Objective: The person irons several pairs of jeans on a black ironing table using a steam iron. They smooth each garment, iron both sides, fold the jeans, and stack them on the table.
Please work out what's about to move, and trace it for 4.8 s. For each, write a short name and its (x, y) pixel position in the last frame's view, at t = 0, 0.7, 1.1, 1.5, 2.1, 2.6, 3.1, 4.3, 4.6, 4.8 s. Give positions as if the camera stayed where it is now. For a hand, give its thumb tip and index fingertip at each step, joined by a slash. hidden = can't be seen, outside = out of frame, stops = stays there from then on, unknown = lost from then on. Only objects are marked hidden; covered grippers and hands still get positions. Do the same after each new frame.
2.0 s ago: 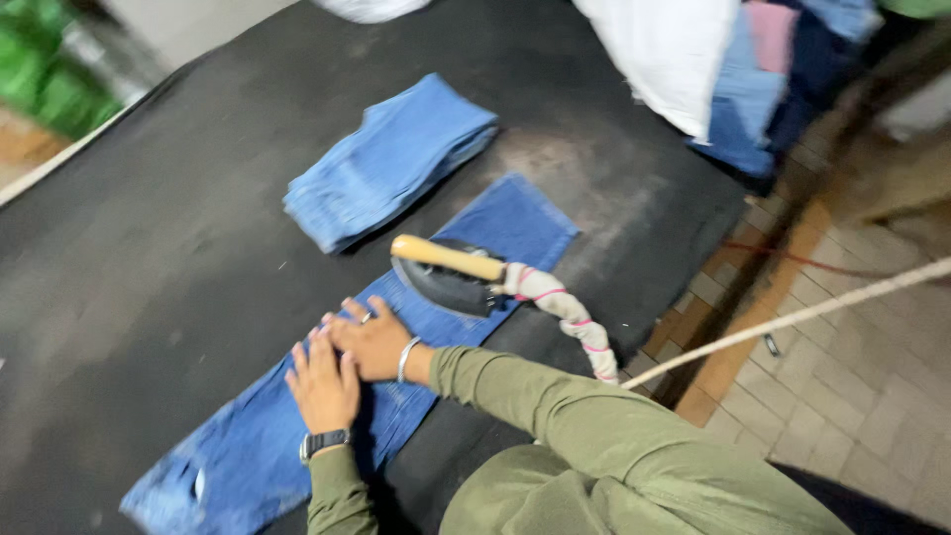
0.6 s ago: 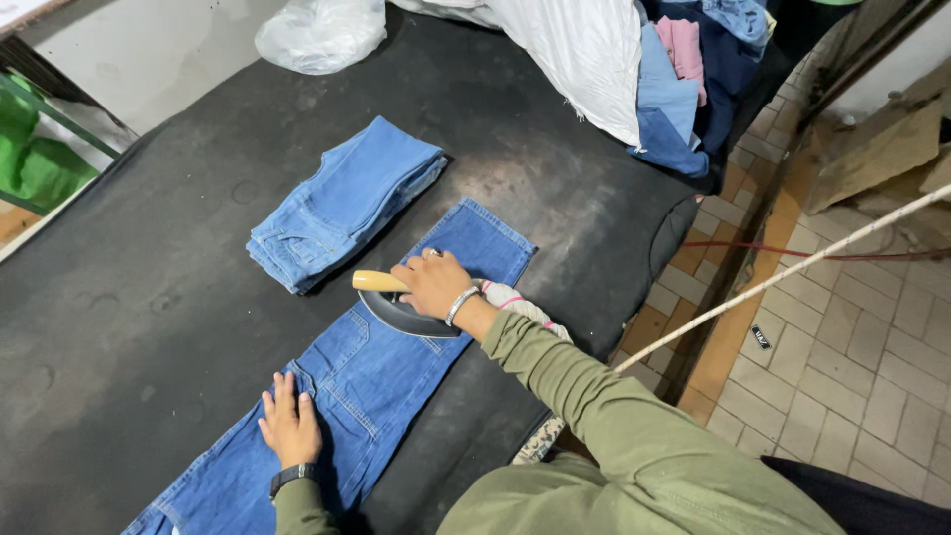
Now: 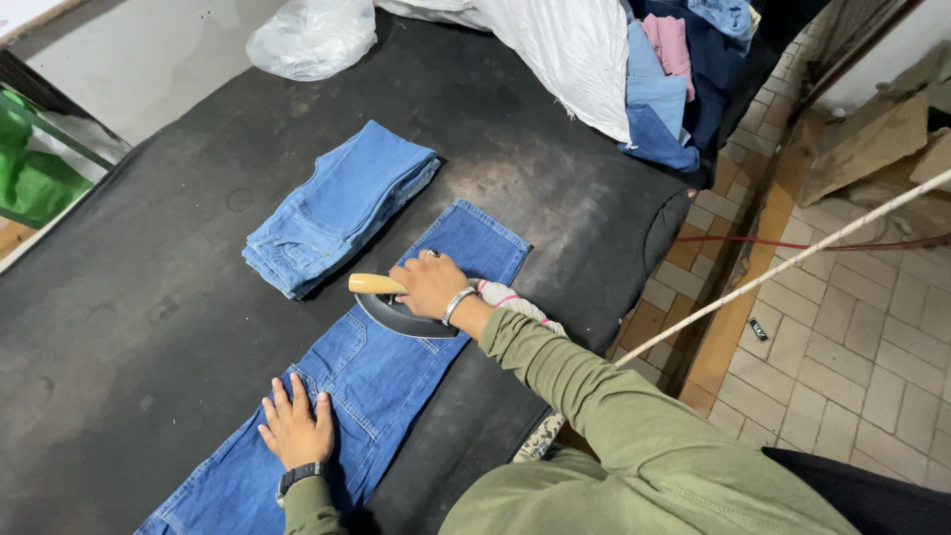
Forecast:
left hand: (326, 395)/(294, 375) (326, 396)/(293, 375) (327, 395)/(294, 374) (328, 394)/(294, 373) (330, 392)/(296, 371) (329, 392)/(295, 371) (330, 391)/(296, 370) (321, 381)/(291, 358) (289, 402)/(263, 379) (244, 505)/(228, 491)
right hand: (401, 301)/(401, 279) (400, 300)/(404, 282) (400, 301)/(405, 283) (401, 299)/(406, 282) (402, 298)/(407, 280) (402, 297)/(406, 279) (402, 295)/(408, 280) (391, 286)/(397, 279) (380, 311)/(374, 285) (384, 305)/(389, 283)

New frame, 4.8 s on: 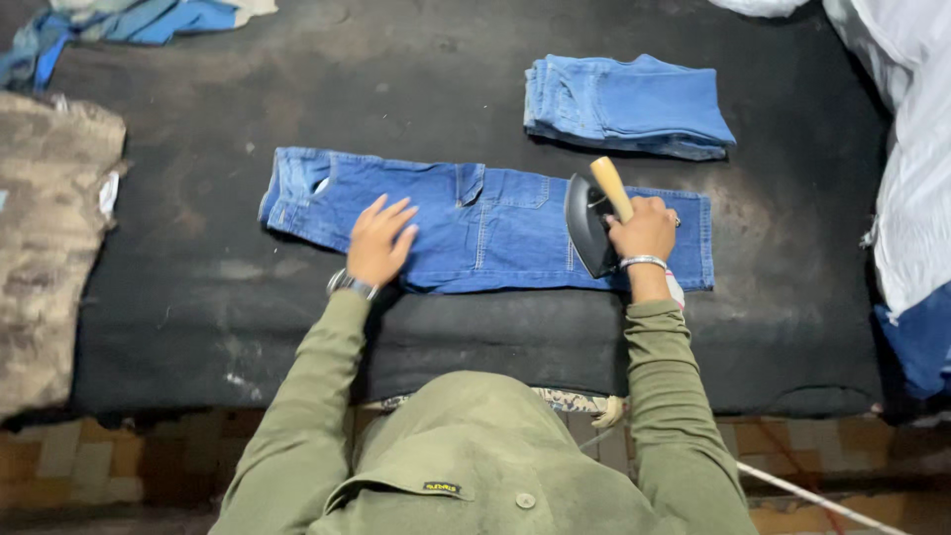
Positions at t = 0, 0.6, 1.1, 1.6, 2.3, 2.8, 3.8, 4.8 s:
steam iron with wooden handle: (599, 220) (468, 207) (458, 201) (473, 205) (473, 205) (459, 192) (342, 169) (451, 200)
blue cargo jeans: (483, 226) (483, 226) (475, 245) (499, 245) (491, 244) (487, 247) (485, 231) (485, 231)
left hand: (413, 229)/(414, 210) (309, 243)/(302, 232) (301, 213)/(273, 204) (305, 213)/(280, 197) (293, 206)/(277, 197) (295, 200)/(278, 199) (258, 225)/(222, 207) (402, 289)/(397, 284)
right hand: (609, 218)/(631, 208) (475, 212)/(489, 186) (471, 203)/(481, 193) (346, 241)/(335, 209) (294, 216)/(316, 192) (439, 185)/(459, 155) (335, 170)/(339, 149) (460, 214)/(464, 195)

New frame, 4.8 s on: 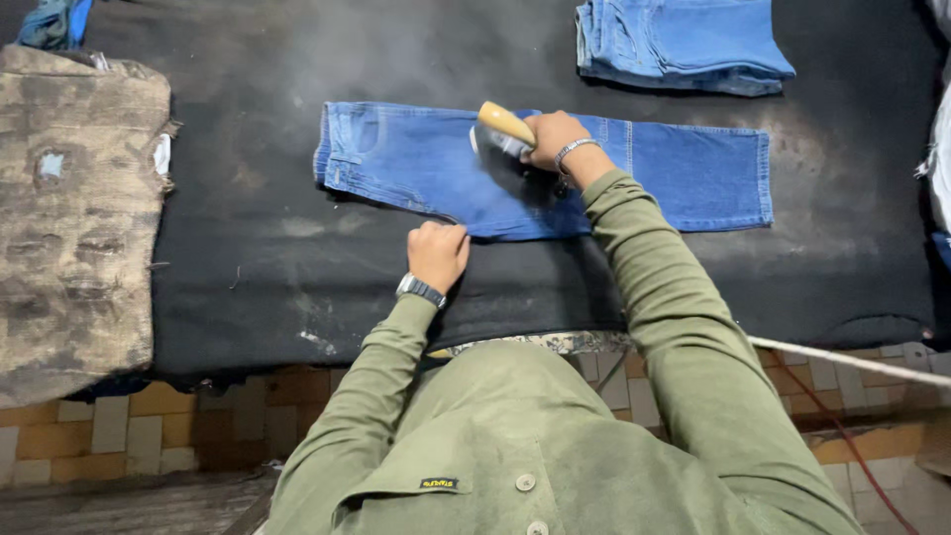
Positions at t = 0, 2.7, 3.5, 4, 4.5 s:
steam iron with wooden handle: (510, 149) (872, 170) stops
blue cargo jeans: (535, 181) (513, 177) (523, 165) (525, 157) (525, 157)
left hand: (470, 241)/(466, 236) (288, 202)/(262, 186) (302, 168)/(260, 162) (489, 180)/(474, 145) (506, 196)/(489, 156)
right hand: (524, 162)/(526, 142) (762, 239)/(766, 230) (739, 227)/(757, 235) (745, 214)/(752, 227) (738, 216)/(756, 226)

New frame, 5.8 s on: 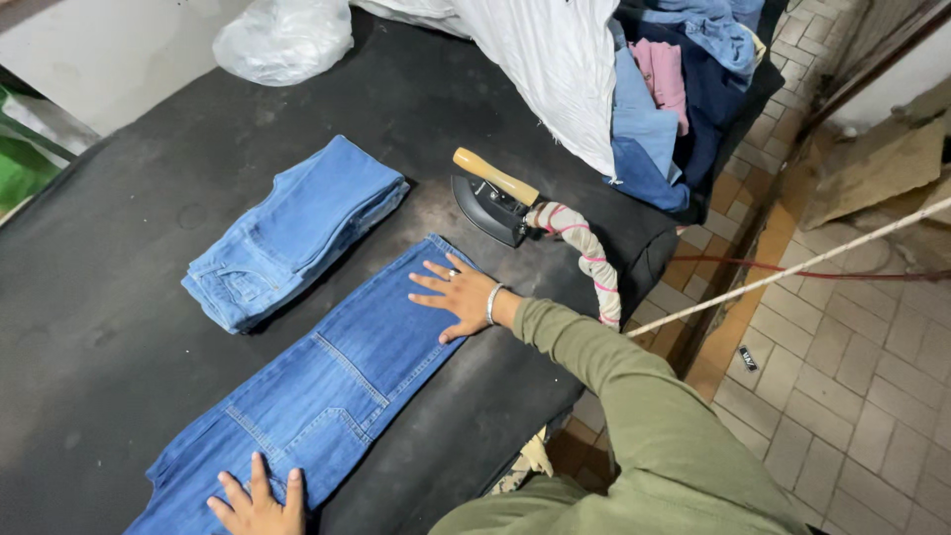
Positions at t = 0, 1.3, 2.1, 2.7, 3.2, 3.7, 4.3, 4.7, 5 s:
steam iron with wooden handle: (492, 199) (481, 202) (430, 274) (434, 254) stops
left hand: (299, 467)/(254, 450) (308, 490)/(271, 462) (331, 486)/(299, 456) (295, 506)/(288, 494) (297, 423)/(296, 402) (313, 425)/(311, 413) (322, 445)/(314, 426) (322, 453)/(318, 431) (321, 453)/(316, 431)
right hand: (438, 338)/(407, 292) (481, 198)/(488, 177) (430, 273)/(435, 251) (315, 462)/(331, 442) (317, 430)/(326, 422) (329, 428)/(327, 418) (330, 436)/(332, 407) (332, 433)/(331, 412) (329, 445)/(330, 419)

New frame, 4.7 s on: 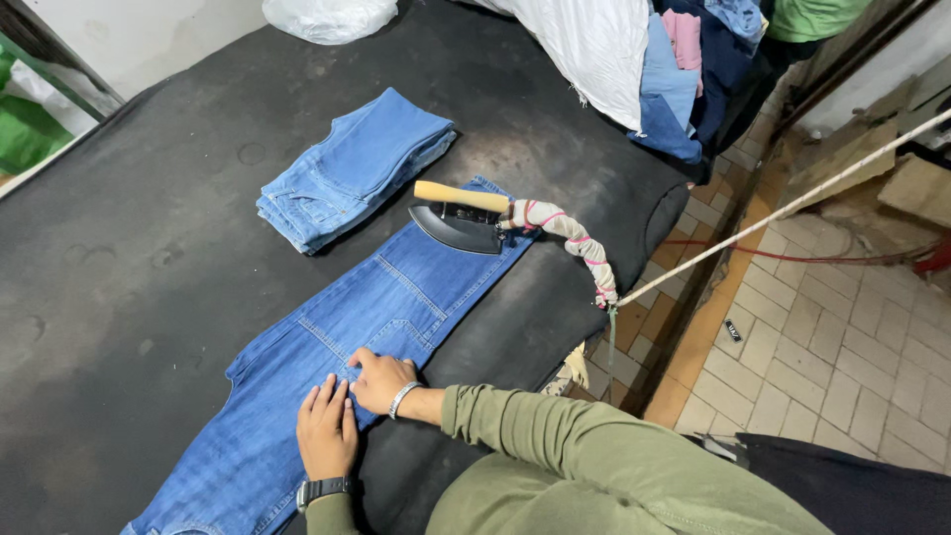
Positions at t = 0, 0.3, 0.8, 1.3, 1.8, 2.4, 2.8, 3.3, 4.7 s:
left hand: (348, 401)/(344, 380) (347, 401)/(343, 380) (354, 401)/(346, 374) (351, 401)/(345, 376) (354, 403)/(346, 378) (354, 403)/(345, 378) (354, 403)/(346, 379) (356, 401)/(348, 376) (330, 387)/(329, 376)
right hand: (356, 383)/(354, 364) (355, 394)/(355, 369) (378, 420)/(385, 402) (374, 415)/(384, 408) (375, 416)/(383, 408) (381, 418)/(380, 407) (384, 411)/(379, 411) (386, 408)/(384, 408) (378, 413)/(356, 397)

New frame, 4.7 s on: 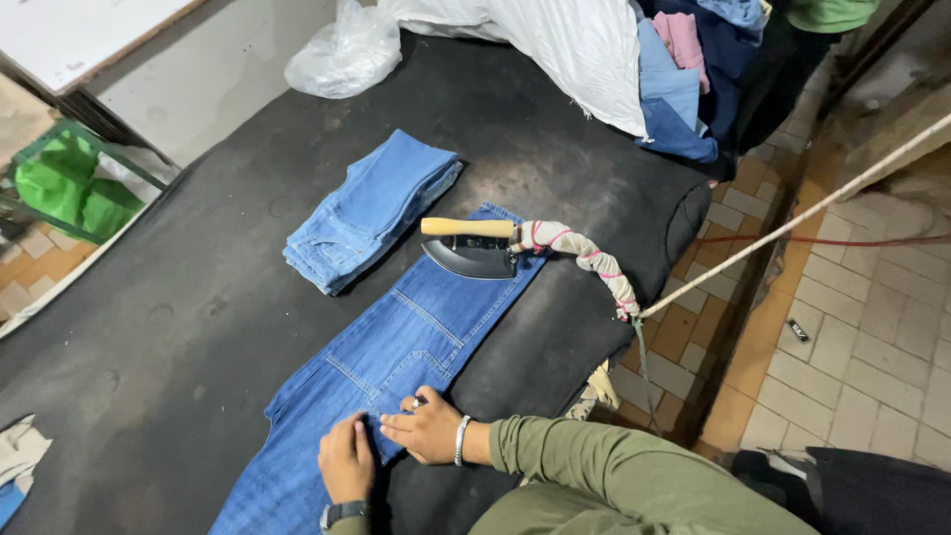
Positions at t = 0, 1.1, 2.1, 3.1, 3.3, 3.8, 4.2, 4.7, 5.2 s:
steam iron with wooden handle: (470, 248) (470, 248) (470, 248) (449, 291) (449, 276) (410, 295) (429, 348) (389, 421) (292, 409)
blue cargo jeans: (357, 389) (357, 389) (357, 389) (357, 389) (357, 389) (357, 389) (357, 389) (357, 389) (360, 409)
left hand: (360, 422)/(359, 410) (366, 429)/(358, 417) (367, 434)/(358, 418) (358, 459)/(328, 439) (367, 447)/(340, 434) (369, 436)/(341, 430) (362, 411)/(356, 419) (318, 398)/(340, 397) outside
right hand: (406, 445)/(384, 430) (404, 449)/(379, 439) (392, 440)/(378, 435) (468, 282)/(467, 256) (455, 271)/(458, 248) (408, 287)/(414, 267) (439, 336)/(442, 316) (409, 408)/(412, 383) (300, 392)/(301, 368)

